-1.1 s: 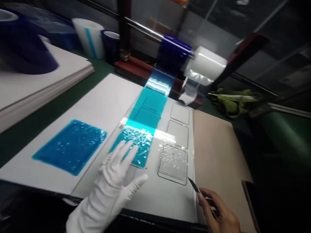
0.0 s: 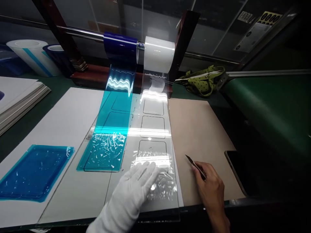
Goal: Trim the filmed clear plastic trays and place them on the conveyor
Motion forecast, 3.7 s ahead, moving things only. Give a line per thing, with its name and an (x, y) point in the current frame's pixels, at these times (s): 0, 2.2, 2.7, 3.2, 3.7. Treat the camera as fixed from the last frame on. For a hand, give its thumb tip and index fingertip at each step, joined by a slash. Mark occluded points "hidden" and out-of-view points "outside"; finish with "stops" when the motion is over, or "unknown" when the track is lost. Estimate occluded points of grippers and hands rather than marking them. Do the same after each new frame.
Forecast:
clear protective film strip: (155, 139) (150, 114) stops

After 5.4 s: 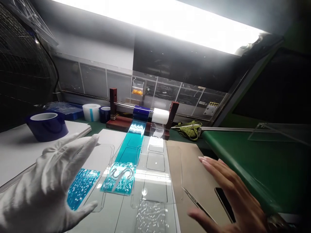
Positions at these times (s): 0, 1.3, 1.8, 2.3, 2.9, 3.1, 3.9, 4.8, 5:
craft knife with cream handle: (199, 206) (199, 206) (199, 206) (199, 206) (199, 206) (199, 206) (191, 194) (195, 195) (195, 197)
clear plastic tray: (96, 178) (96, 198) (115, 198) (122, 206) (137, 193) (140, 198) (150, 221) (145, 231) (145, 232)
clear plastic tray: (190, 186) (166, 198) (173, 196) (179, 199) (190, 192) (182, 160) (178, 162) stops
S-shaped clear plastic sprue: (122, 175) (129, 197) (143, 192) (151, 202) (170, 196) (172, 151) (169, 155) stops
right hand: (191, 205)/(204, 164) outside/(167, 165) (169, 221)/(170, 160) outside/(179, 170) (201, 217)/(185, 166) (180, 169)/(188, 151) (190, 195)/(193, 201) (196, 199)/(193, 196) (195, 201)/(192, 199)

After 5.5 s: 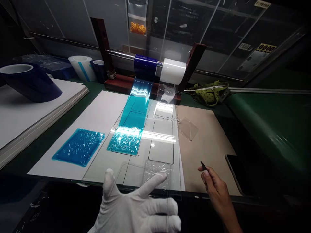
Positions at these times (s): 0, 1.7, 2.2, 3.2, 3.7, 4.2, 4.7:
craft knife with cream handle: (205, 168) hidden (201, 217) (204, 162) stops
clear plastic tray: (147, 208) (163, 207) (169, 201) (146, 185) (161, 148) stops
left hand: (133, 173)/(166, 177) outside/(173, 176) outside/(181, 162) (133, 152)/(170, 158) (99, 144)/(135, 140) (91, 144)/(123, 139) (95, 142)/(124, 138)

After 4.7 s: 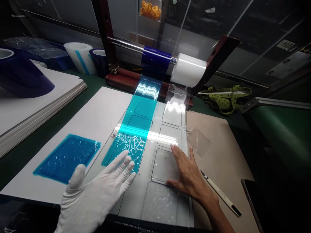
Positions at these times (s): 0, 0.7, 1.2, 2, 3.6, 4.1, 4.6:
craft knife with cream handle: (221, 194) (221, 194) (221, 194) (221, 194) (221, 194) (221, 194) (228, 186)
clear plastic tray: (199, 141) (201, 142) (190, 200) (174, 192) hidden hidden hidden
S-shaped clear plastic sprue: (186, 129) (194, 130) (220, 207) (197, 193) hidden hidden hidden
left hand: (84, 164)/(123, 155) (105, 214)/(133, 158) outside/(200, 179) outside/(193, 181) unknown
right hand: (170, 176)/(172, 146) (208, 128)/(201, 132) outside/(260, 231) (215, 223)/(201, 221) unknown

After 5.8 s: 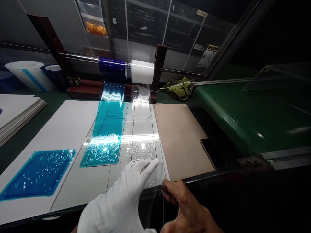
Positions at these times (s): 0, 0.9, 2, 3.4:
craft knife with cream handle: (165, 189) (185, 147) (191, 152) hidden
clear plastic tray: (150, 196) (140, 168) (143, 133) (140, 125)
left hand: outside/(157, 162) (154, 172)/(140, 143) (127, 155)/(91, 137) unknown
right hand: outside/(167, 203) (183, 151)/(185, 140) (154, 145)/(157, 118) (153, 134)/(153, 116)

